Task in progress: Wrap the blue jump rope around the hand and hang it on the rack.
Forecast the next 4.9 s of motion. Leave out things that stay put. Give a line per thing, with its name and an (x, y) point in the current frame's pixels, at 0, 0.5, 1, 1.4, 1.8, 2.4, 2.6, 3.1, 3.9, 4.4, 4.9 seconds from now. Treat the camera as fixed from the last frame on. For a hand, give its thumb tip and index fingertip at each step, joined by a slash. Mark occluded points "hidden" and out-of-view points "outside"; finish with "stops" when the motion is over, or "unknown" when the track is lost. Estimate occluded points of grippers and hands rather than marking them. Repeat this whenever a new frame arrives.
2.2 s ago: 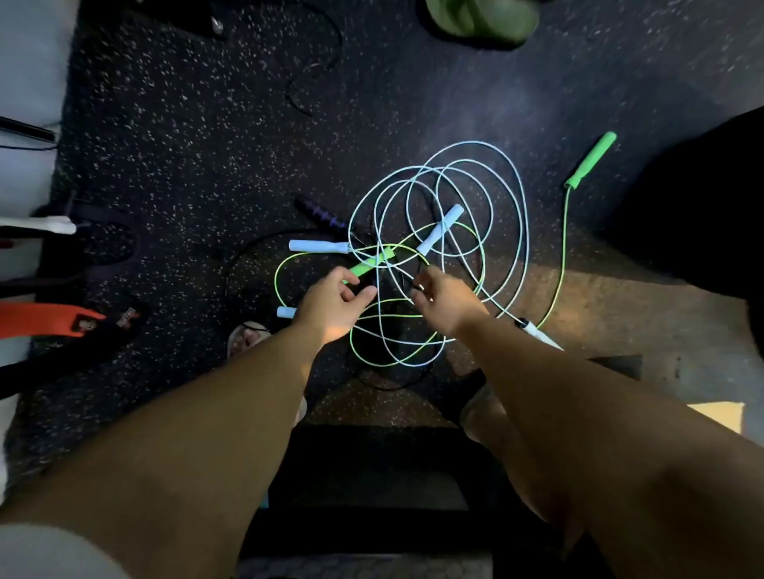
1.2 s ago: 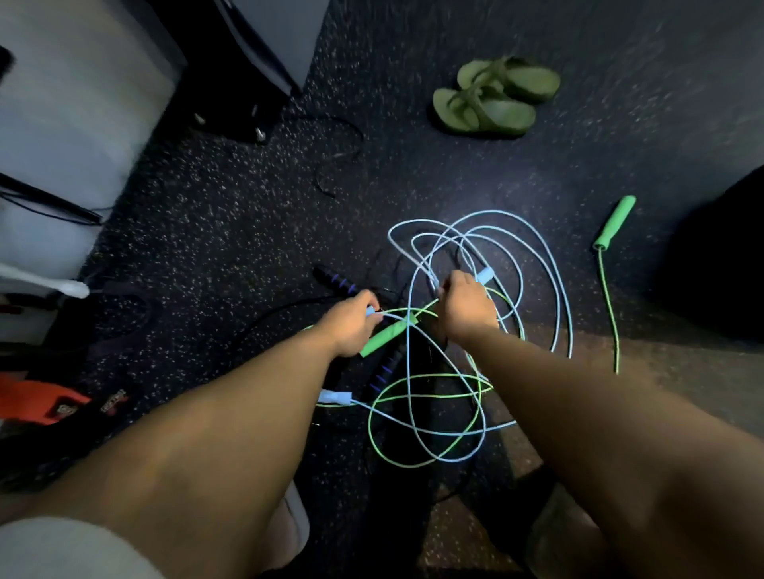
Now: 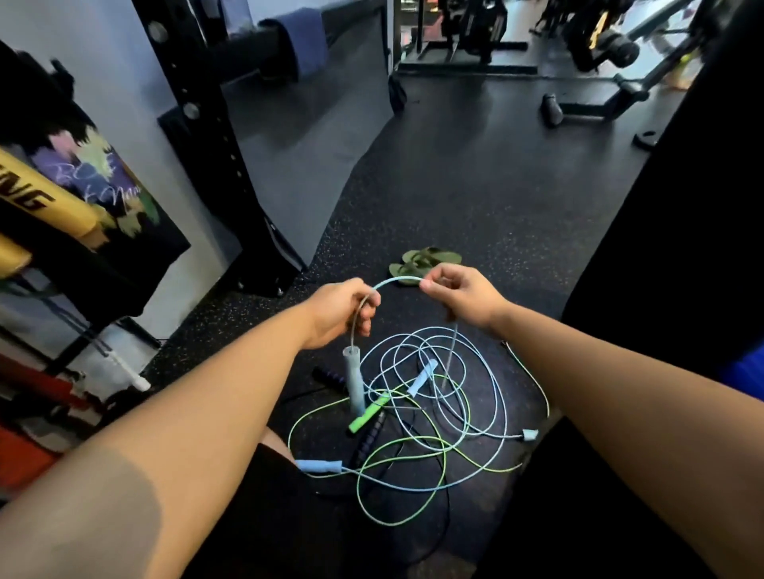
light blue jump rope: (388, 334) (398, 324) (379, 308) (385, 333) (397, 330) (386, 303) (382, 305) (388, 326) (382, 296) (383, 306) (399, 301)
left hand: (371, 291)/(378, 305) (384, 263)/(396, 268) (368, 244)/(388, 237) (390, 285)/(406, 292) (399, 287)/(409, 300) (365, 246)/(378, 236) (358, 251)/(372, 243) (390, 287)/(405, 312) (344, 232)/(382, 242) (388, 250)/(405, 310) (365, 225)/(406, 286)
right hand: (419, 283)/(427, 291) (405, 274)/(405, 282) (390, 307)/(395, 314) (392, 296)/(400, 298) (410, 277)/(421, 281) (396, 317)/(395, 333) (392, 317)/(395, 328) (395, 288)/(407, 296) (399, 318)/(406, 332) (399, 296)/(405, 298) (414, 278)/(426, 303)

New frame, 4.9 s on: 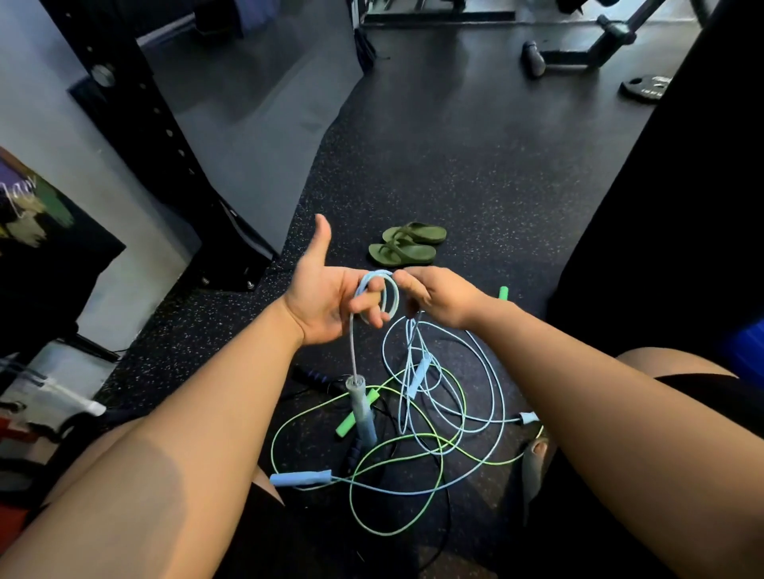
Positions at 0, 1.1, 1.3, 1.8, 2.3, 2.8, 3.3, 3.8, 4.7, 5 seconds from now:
light blue jump rope: (376, 304) (376, 306) (374, 309) (374, 312) (376, 306) (376, 304) (366, 289) (328, 282) (356, 283) (333, 276)
left hand: (322, 216)/(381, 291) (344, 239)/(380, 290) (349, 239)/(386, 295) (351, 236)/(384, 297) (324, 223)/(387, 282) (351, 224)/(381, 283) (311, 210)/(367, 254) (297, 211)/(340, 249) (266, 204)/(353, 249) (244, 205)/(340, 229)
right hand: (391, 276)/(408, 303) (408, 255)/(409, 281) (421, 294)/(430, 288) (384, 280)/(385, 290) (385, 265)/(387, 280) (394, 262)/(391, 274) (395, 281)/(403, 299) (359, 326)/(380, 334) (386, 303)/(396, 328) (376, 325)/(392, 336)

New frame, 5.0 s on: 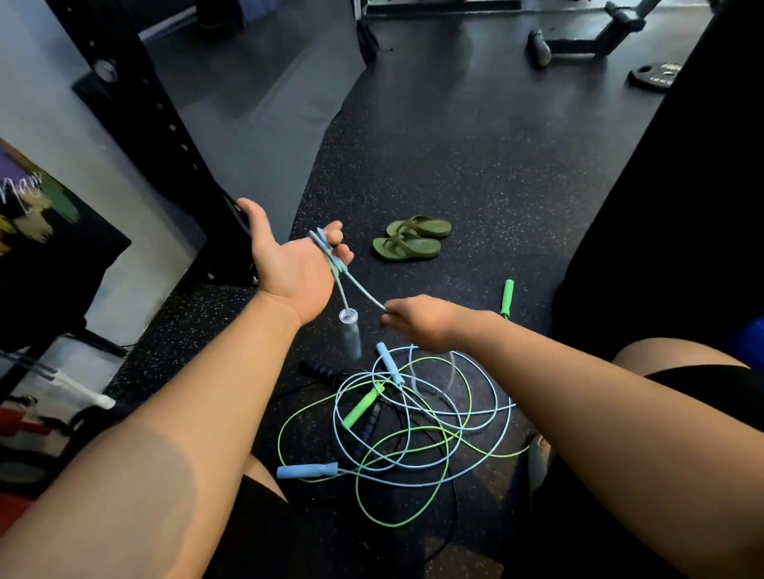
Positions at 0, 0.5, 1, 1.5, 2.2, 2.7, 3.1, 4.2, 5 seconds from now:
light blue jump rope: (338, 269) (367, 312) (376, 292) (335, 271) (379, 322) (357, 271) (333, 267) (366, 276) (367, 287)
left hand: (248, 197)/(344, 221) (356, 234)/(385, 313) (302, 207)/(363, 272) (266, 200)/(332, 223) (362, 232)/(384, 317) (275, 202)/(360, 244) (285, 205)/(338, 234) (282, 205)/(361, 255) (354, 223)/(403, 295)
right hand: (382, 318)/(397, 328) (371, 289)/(388, 285) (394, 271)/(410, 293) (383, 333)/(390, 344) (384, 273)/(417, 279) (389, 290)/(393, 312) (380, 326)/(390, 335) (391, 295)/(397, 316) (368, 302)/(393, 298)

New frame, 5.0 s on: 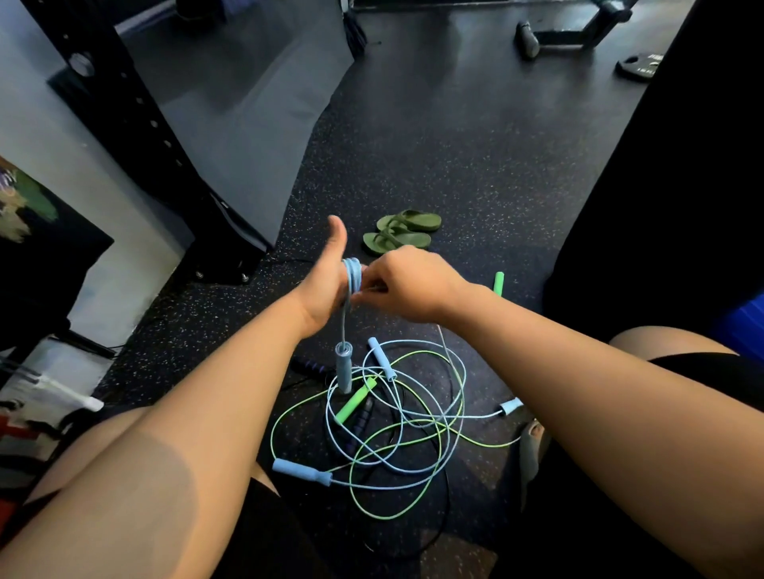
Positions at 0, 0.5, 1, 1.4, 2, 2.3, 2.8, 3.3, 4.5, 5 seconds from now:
light blue jump rope: (352, 281) (369, 300) (328, 256) (334, 279) (363, 319) (362, 293) (332, 256) (348, 281) (324, 245) (343, 275)
left hand: (337, 216)/(389, 288) (313, 208)/(368, 291) (246, 196)/(335, 222) (312, 213)/(346, 262) (344, 225)/(364, 310) (297, 201)/(347, 276) (244, 196)/(325, 225) (340, 216)/(367, 266) (217, 188)/(319, 219) (327, 209)/(363, 273)
right hand: (354, 295)/(379, 291) (377, 262)/(414, 275) (387, 320)/(389, 328) (366, 300)/(378, 309) (359, 293)/(377, 284) (376, 266)/(388, 300) (368, 309)/(371, 319) (355, 302)/(373, 312) (375, 307)/(381, 321) (358, 304)/(374, 308)

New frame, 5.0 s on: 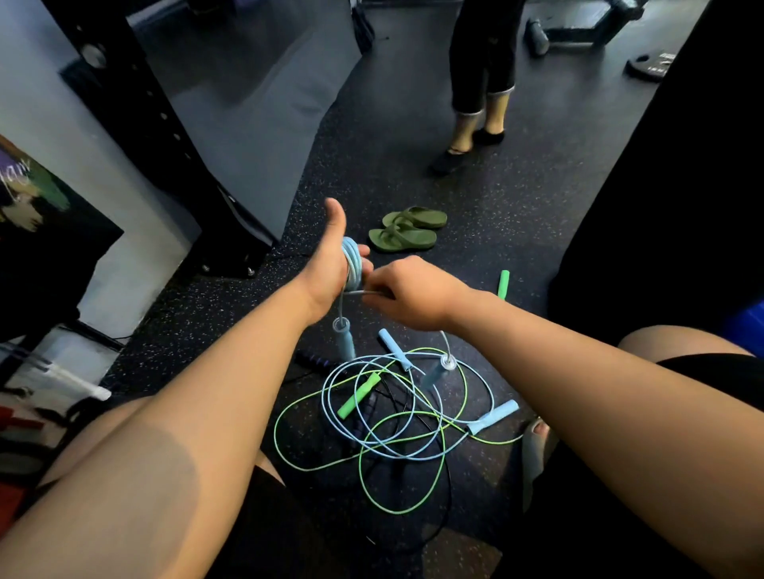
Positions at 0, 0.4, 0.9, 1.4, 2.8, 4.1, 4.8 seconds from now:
light blue jump rope: (351, 269) (367, 298) (362, 278) (342, 247) (349, 292) (234, 310) (17, 401)
left hand: (338, 202)/(371, 267) (380, 234)/(390, 317) (293, 189)/(358, 268) (251, 181)/(342, 227) (339, 213)/(362, 289) (202, 244)/(241, 280) outside
right hand: (366, 298)/(381, 302) (368, 306)/(394, 295) (388, 262)/(406, 296) (377, 298)/(370, 304) (371, 286)/(376, 264) (249, 286)/(247, 285) (44, 376)/(22, 367)

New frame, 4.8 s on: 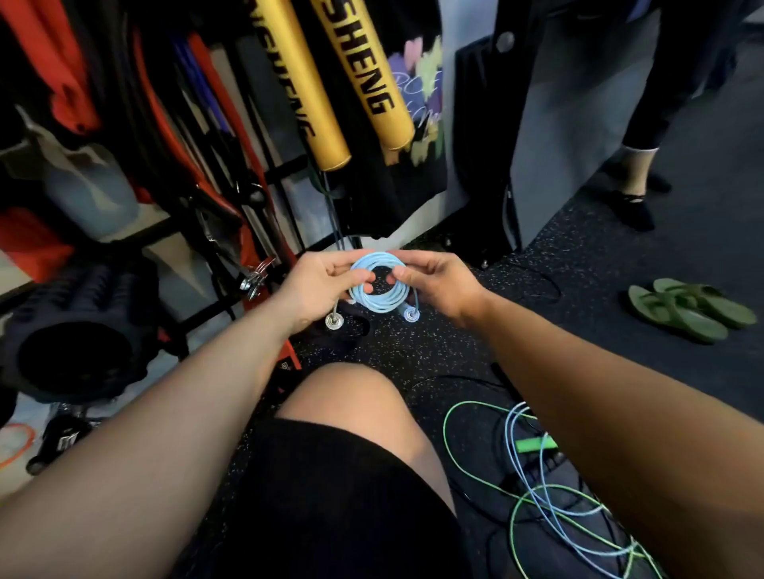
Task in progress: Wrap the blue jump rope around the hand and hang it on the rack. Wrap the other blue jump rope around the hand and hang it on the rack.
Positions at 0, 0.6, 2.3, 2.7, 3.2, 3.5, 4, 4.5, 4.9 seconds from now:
light blue jump rope: (380, 283) (330, 313) (289, 292) (288, 293) (288, 293) (288, 293) (288, 293) (288, 293) hidden
left hand: (365, 281)/(372, 257) (314, 307)/(313, 294) (269, 295)/(273, 303) (292, 307)/(292, 307) (405, 280)/(397, 281) (524, 337)/(512, 335) (565, 419)/(557, 415) (602, 441)/(599, 438) (606, 440)/(612, 439)
right hand: (396, 275)/(385, 260) (335, 299)/(336, 295) (295, 270)/(294, 272) (341, 295)/(338, 295) (468, 329)/(466, 333) (569, 389)/(567, 393) (616, 471)/(610, 472) (628, 494)/(629, 486) (654, 471)/(655, 469)

